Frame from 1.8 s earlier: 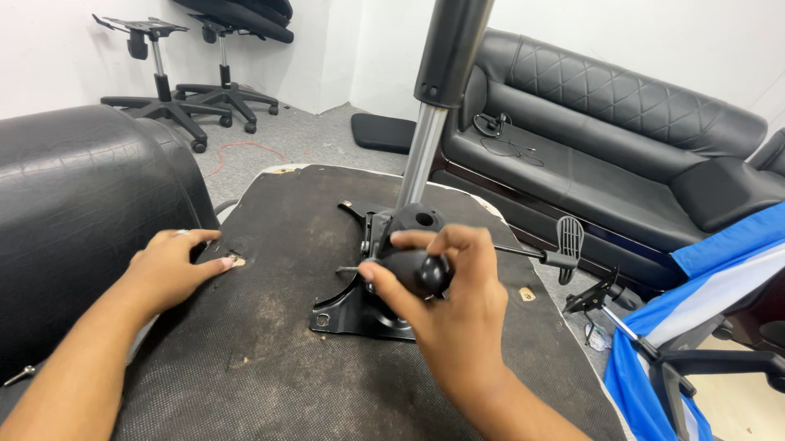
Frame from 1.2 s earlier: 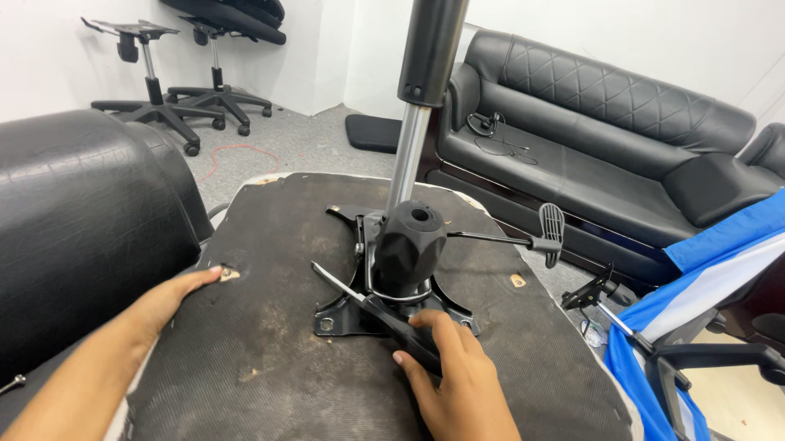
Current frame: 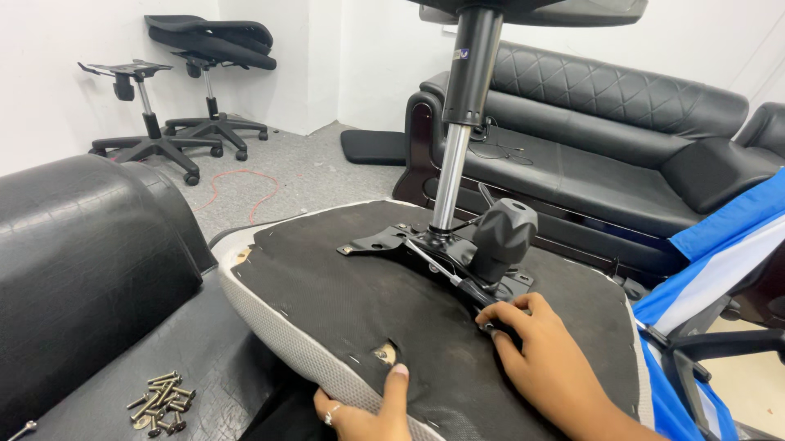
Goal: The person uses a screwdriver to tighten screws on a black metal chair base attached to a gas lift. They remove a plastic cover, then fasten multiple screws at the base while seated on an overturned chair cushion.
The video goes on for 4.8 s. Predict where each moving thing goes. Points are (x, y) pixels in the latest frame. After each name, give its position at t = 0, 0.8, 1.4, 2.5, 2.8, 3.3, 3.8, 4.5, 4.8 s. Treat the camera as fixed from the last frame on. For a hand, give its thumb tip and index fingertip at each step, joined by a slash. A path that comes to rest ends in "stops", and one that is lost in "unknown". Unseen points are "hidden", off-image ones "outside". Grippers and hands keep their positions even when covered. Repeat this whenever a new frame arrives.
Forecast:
black-handled screwdriver: (466, 288) (455, 316) (467, 314) (511, 359) (510, 355) (510, 375) (450, 303) (425, 234) (419, 229)
office chair seat with metal base and gas lift: (429, 300) (428, 300) (425, 296) (426, 321) (423, 316) (422, 319) stops
brass-colored screw: (345, 250) (345, 250) (345, 250) (345, 250) (345, 250) (345, 250) (345, 250) (371, 330) (368, 330)
left hand: (396, 368)/(322, 391) (318, 228)/(295, 204) (290, 223)/(258, 240) (268, 311)/(224, 348) (287, 257)/(278, 287) (280, 290)/(262, 323) (353, 321)/(363, 302) (365, 322)/(373, 309) (367, 323)/(374, 313)
right hand: (491, 336)/(479, 318) (484, 363)/(469, 341) (464, 394)/(480, 348) (556, 407)/(536, 384) (556, 400)/(533, 378) (562, 413)/(543, 394) (494, 317)/(499, 284) (437, 181)/(460, 138) (424, 181)/(445, 134)

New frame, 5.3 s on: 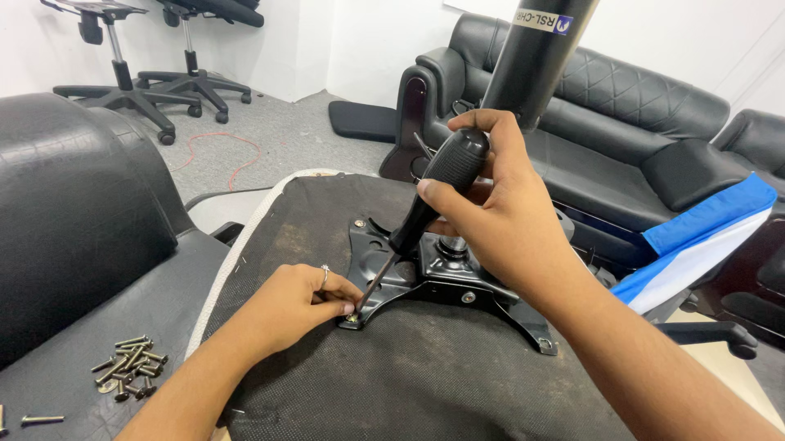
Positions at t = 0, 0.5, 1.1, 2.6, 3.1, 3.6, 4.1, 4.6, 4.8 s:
black-handled screwdriver: (420, 220) (411, 220) (406, 220) (381, 218) (376, 220) (380, 218) (391, 217) stops
left hand: (350, 308)/(360, 300) (349, 302)/(359, 295) (346, 307)/(358, 299) (337, 316)/(347, 307) stops
right hand: (427, 186)/(457, 128) (410, 178)/(455, 130) (391, 177)/(454, 134) (372, 206)/(370, 135) (360, 175)/(369, 117) (381, 168)/(382, 108) (392, 161)/(397, 104) (374, 164)/(397, 118) (390, 156)/(392, 106)

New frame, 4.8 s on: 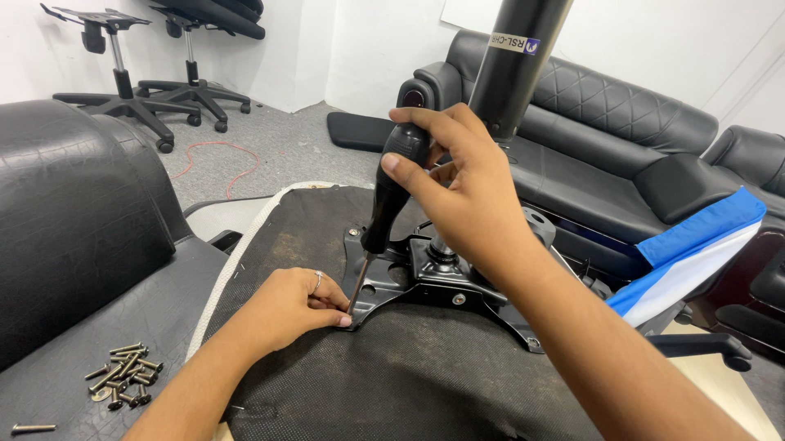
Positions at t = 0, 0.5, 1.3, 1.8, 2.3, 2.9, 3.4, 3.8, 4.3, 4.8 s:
black-handled screwdriver: (383, 220) (382, 222) (381, 218) (371, 220) (373, 222) (377, 225) (371, 221) (362, 219) (357, 216) (367, 207)
left hand: (350, 321)/(346, 310) (337, 315)/(344, 311) (341, 310)/(342, 308) (336, 315)/(345, 308) (338, 316)/(344, 309) (339, 320)/(344, 310) (342, 323)/(345, 313) (342, 328)/(345, 316) (345, 326)/(345, 314) (334, 325)/(339, 312)
right hand: (387, 163)/(389, 116) (378, 172)/(396, 128) (385, 174)/(387, 115) (371, 180)/(376, 113) (371, 173)/(384, 138) (380, 162)/(379, 134) (381, 158)/(375, 127) (378, 157)/(354, 123) (342, 158)/(347, 125) (381, 146)/(373, 119)

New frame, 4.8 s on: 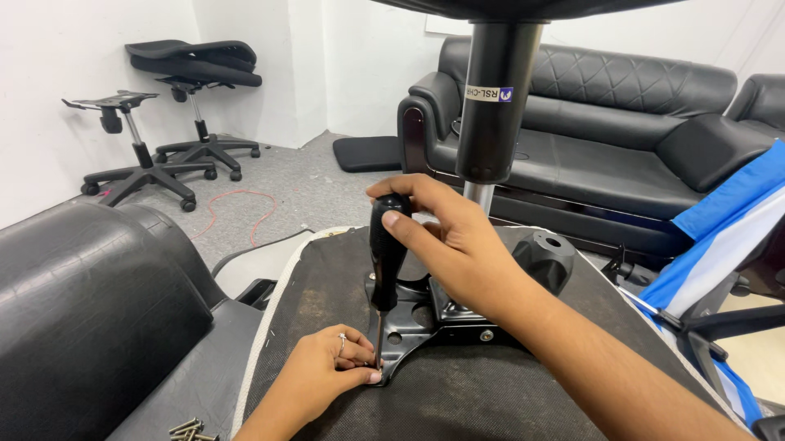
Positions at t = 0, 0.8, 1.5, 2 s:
black-handled screwdriver: (385, 281) (367, 293) (377, 296) (374, 300)
right hand: (387, 221)/(374, 193) (356, 252)/(358, 199) (358, 252)/(362, 207) (365, 248)/(360, 203)

